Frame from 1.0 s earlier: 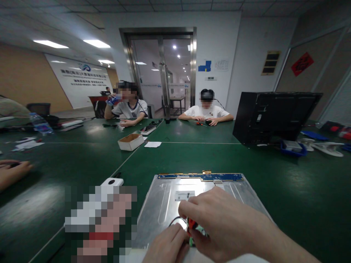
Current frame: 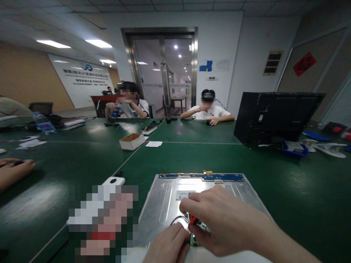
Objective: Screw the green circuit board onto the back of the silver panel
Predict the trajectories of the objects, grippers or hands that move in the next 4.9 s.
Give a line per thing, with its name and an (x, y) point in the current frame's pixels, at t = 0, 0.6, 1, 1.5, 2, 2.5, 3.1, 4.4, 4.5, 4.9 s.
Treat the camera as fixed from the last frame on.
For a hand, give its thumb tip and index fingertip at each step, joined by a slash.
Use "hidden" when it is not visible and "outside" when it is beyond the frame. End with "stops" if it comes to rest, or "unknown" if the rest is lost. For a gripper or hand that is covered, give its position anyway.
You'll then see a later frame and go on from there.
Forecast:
right hand: (195, 229)/(192, 221) (194, 234)/(192, 222) (197, 229)/(193, 222) (196, 229)/(193, 222) (197, 231)/(192, 222) (196, 235)/(191, 225) (190, 235)/(192, 224) (196, 232)/(192, 222) (193, 232)/(192, 221) (192, 232)/(192, 222)

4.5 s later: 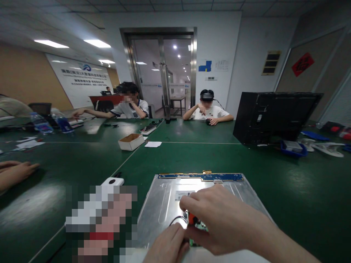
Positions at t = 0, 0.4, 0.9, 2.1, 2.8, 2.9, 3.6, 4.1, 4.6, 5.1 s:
right hand: (192, 232)/(191, 221) (191, 232)/(191, 222) (190, 231)/(192, 222) (193, 230)/(190, 221) (187, 231)/(190, 220) (188, 226)/(191, 219) (190, 224)/(191, 219) (188, 225)/(190, 220) (189, 229)/(191, 222) (191, 226)/(187, 218)

